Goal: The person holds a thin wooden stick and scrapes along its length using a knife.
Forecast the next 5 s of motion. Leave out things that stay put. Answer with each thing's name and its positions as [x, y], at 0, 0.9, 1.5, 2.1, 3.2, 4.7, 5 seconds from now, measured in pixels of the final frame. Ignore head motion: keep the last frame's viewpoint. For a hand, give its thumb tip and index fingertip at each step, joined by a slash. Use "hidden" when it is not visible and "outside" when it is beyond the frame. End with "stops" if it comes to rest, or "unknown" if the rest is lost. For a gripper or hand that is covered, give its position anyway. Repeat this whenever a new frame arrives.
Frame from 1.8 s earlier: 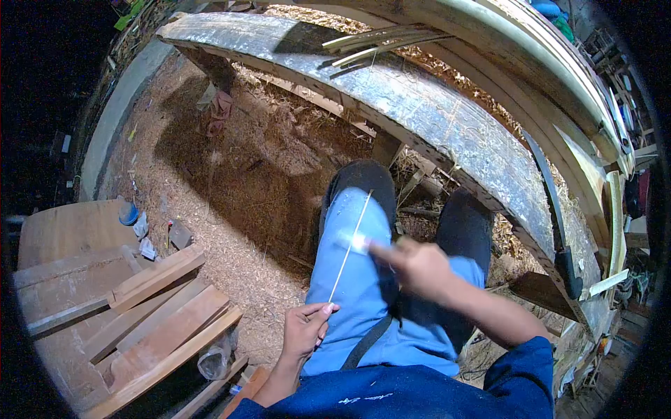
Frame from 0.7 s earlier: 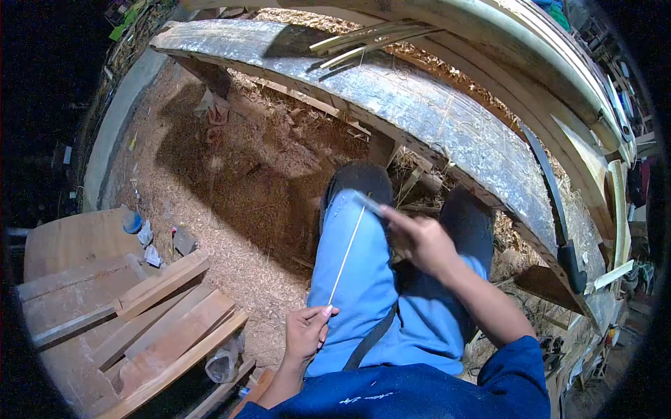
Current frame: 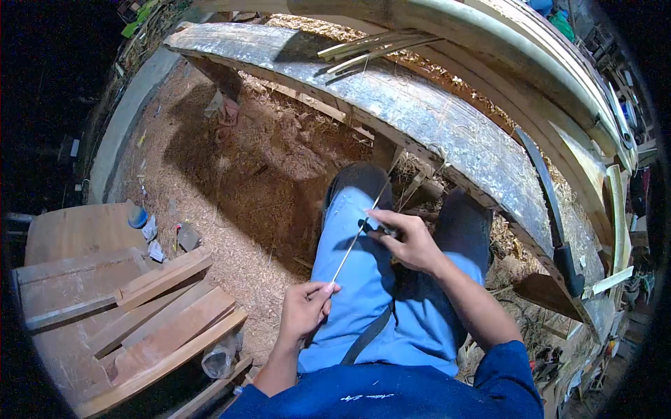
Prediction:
thin bamboo stick: [356, 235] [333, 229] [359, 224] [359, 224] [359, 223] [358, 224] [351, 239]
small steel knife: [384, 226] [355, 240] [350, 276] [369, 235] [358, 252] [381, 210] [378, 212]
right hand: [376, 234]/[370, 211] [378, 259]/[359, 236] [384, 298]/[356, 275] [396, 262]/[373, 232] [389, 277]/[362, 250] [405, 238]/[388, 210] [404, 241]/[385, 211]

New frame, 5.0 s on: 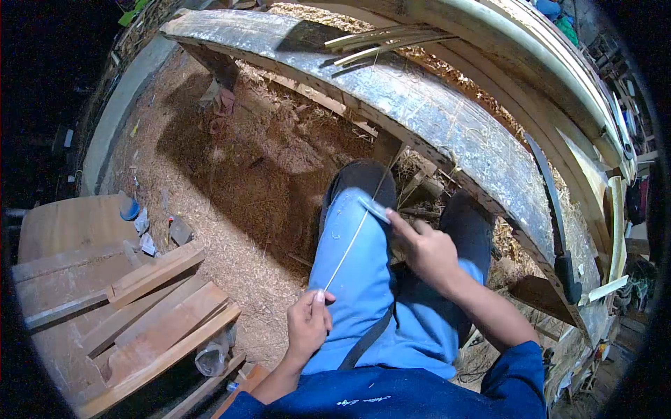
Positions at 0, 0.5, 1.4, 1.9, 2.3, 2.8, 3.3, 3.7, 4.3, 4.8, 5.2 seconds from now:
thin bamboo stick: [352, 241] [344, 254] [335, 258] [357, 231] [362, 237] [361, 239] [359, 233] [360, 233] [363, 230] [364, 229] [356, 240]
small steel knife: [382, 214] [349, 256] [403, 189] [369, 251] [352, 269] [344, 279] [345, 278] [343, 284] [352, 288] [353, 281] [359, 272]
left hand: [321, 294]/[332, 302] [304, 322]/[316, 327] [297, 327]/[308, 335] [326, 291]/[329, 293] [330, 288]/[333, 283] [330, 283]/[334, 286] [330, 283]/[333, 289] [332, 286]/[332, 292] [332, 287]/[332, 292] [330, 289]/[331, 293] [320, 295]/[324, 299]
right hand: [407, 243]/[389, 213] [388, 273]/[358, 257] [409, 223]/[408, 219] [380, 266]/[381, 251] [374, 290]/[370, 275] [374, 301]/[365, 283] [371, 299]/[365, 286] [376, 297]/[372, 286] [383, 314]/[373, 292] [384, 302]/[378, 290] [389, 289]/[384, 280]

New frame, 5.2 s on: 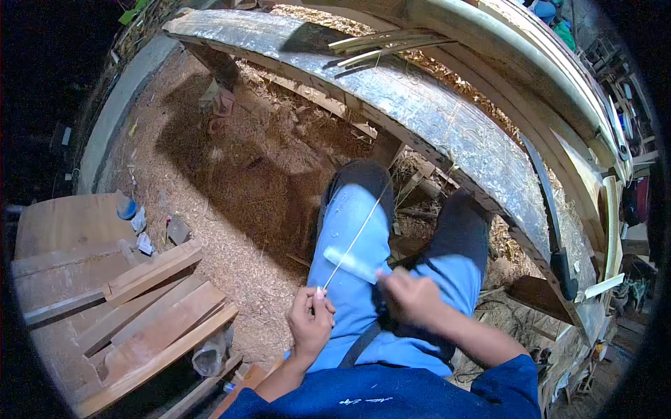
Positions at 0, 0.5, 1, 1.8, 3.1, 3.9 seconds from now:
thin bamboo stick: [356, 237] [308, 243] [361, 233] [362, 233] [345, 235] [358, 230]
small steel knife: [359, 268] [410, 197] [353, 271] [364, 265] [375, 234] [363, 263]
left hand: [321, 291]/[324, 296] [294, 322]/[299, 326] [328, 278]/[331, 288] [332, 285]/[329, 285] [314, 310]/[311, 310] [326, 283]/[325, 287]
right hand: [388, 286]/[384, 276] [424, 230]/[425, 217] [379, 294]/[373, 280] [384, 294]/[381, 276] [402, 264]/[395, 245] [392, 290]/[380, 266]

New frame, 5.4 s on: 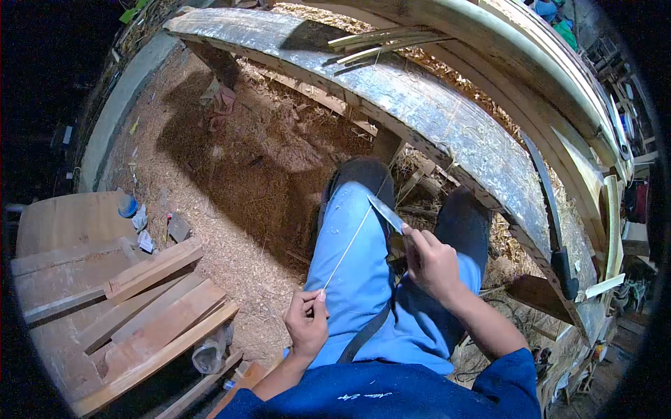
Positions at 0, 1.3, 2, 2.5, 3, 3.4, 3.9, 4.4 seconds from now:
thin bamboo stick: [354, 236] [339, 251] [368, 233] [359, 222] [360, 219] [359, 222] [360, 222] [352, 225]
small steel knife: [390, 217] [373, 237] [362, 274] [350, 281] [351, 280] [354, 276] [362, 266] [368, 254]
left hand: [322, 295]/[319, 297] [293, 323]/[291, 324] [332, 280]/[330, 279] [326, 279]/[326, 277] [330, 277]/[328, 276] [332, 275]/[330, 271] [332, 278]/[331, 275] [321, 294]/[318, 291]
right hand: [405, 263]/[398, 230] [398, 267]/[386, 245] [381, 302]/[379, 281] [376, 308]/[369, 287] [376, 306]/[367, 286] [382, 300]/[372, 283] [389, 292]/[380, 272] [394, 282]/[387, 261]

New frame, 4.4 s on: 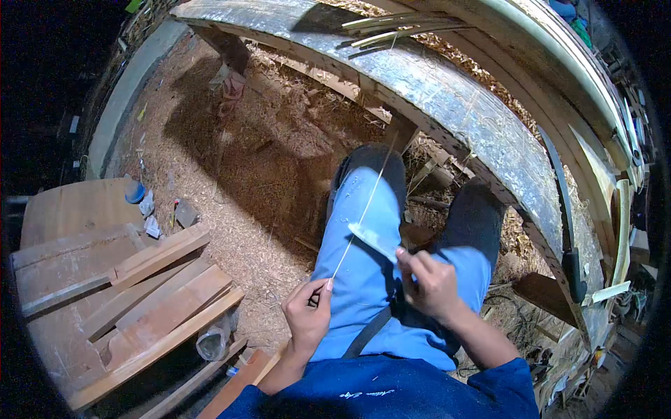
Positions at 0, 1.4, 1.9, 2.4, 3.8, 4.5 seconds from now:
thin bamboo stick: [364, 214] [373, 209] [372, 215] [365, 227] [371, 212] [360, 231]
small steel knife: [379, 244] [365, 270] [384, 233] [399, 204] [381, 231] [369, 235]
left hand: [329, 284]/[326, 281] [338, 282]/[336, 279] [336, 286]/[334, 285] [325, 301]/[324, 297] [337, 282]/[340, 282] [321, 301]/[326, 303]
right hand: [404, 274]/[398, 252] [398, 295]/[386, 277] [410, 262]/[404, 239] [418, 237]/[416, 214] [406, 271]/[393, 236] [405, 265]/[385, 241]

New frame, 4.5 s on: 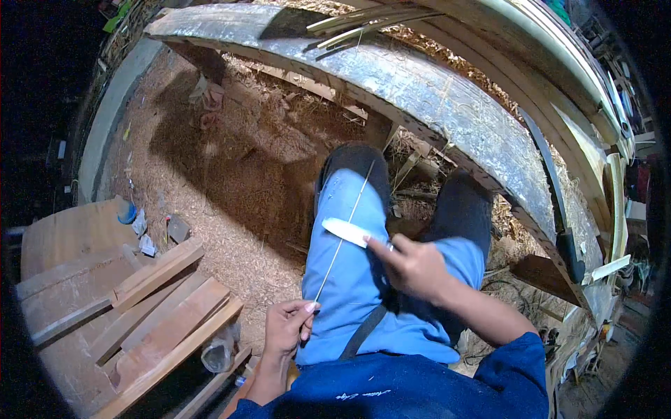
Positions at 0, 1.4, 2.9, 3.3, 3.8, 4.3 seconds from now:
thin bamboo stick: [345, 231] [362, 245] [346, 202] [357, 209] [357, 212] [353, 217]
small steel knife: [353, 235] [414, 178] [389, 208] [356, 262] [351, 262] [348, 259]
left hand: [313, 305]/[318, 307] [313, 294]/[312, 294] [330, 264]/[335, 258] [338, 265]/[340, 266] [338, 266]/[340, 266] [329, 286]/[331, 280]
right hand: [393, 262]/[370, 239] [404, 199]/[399, 222] [401, 245]/[396, 218] [373, 280]/[363, 260] [370, 281]/[359, 261] [368, 277]/[357, 257]

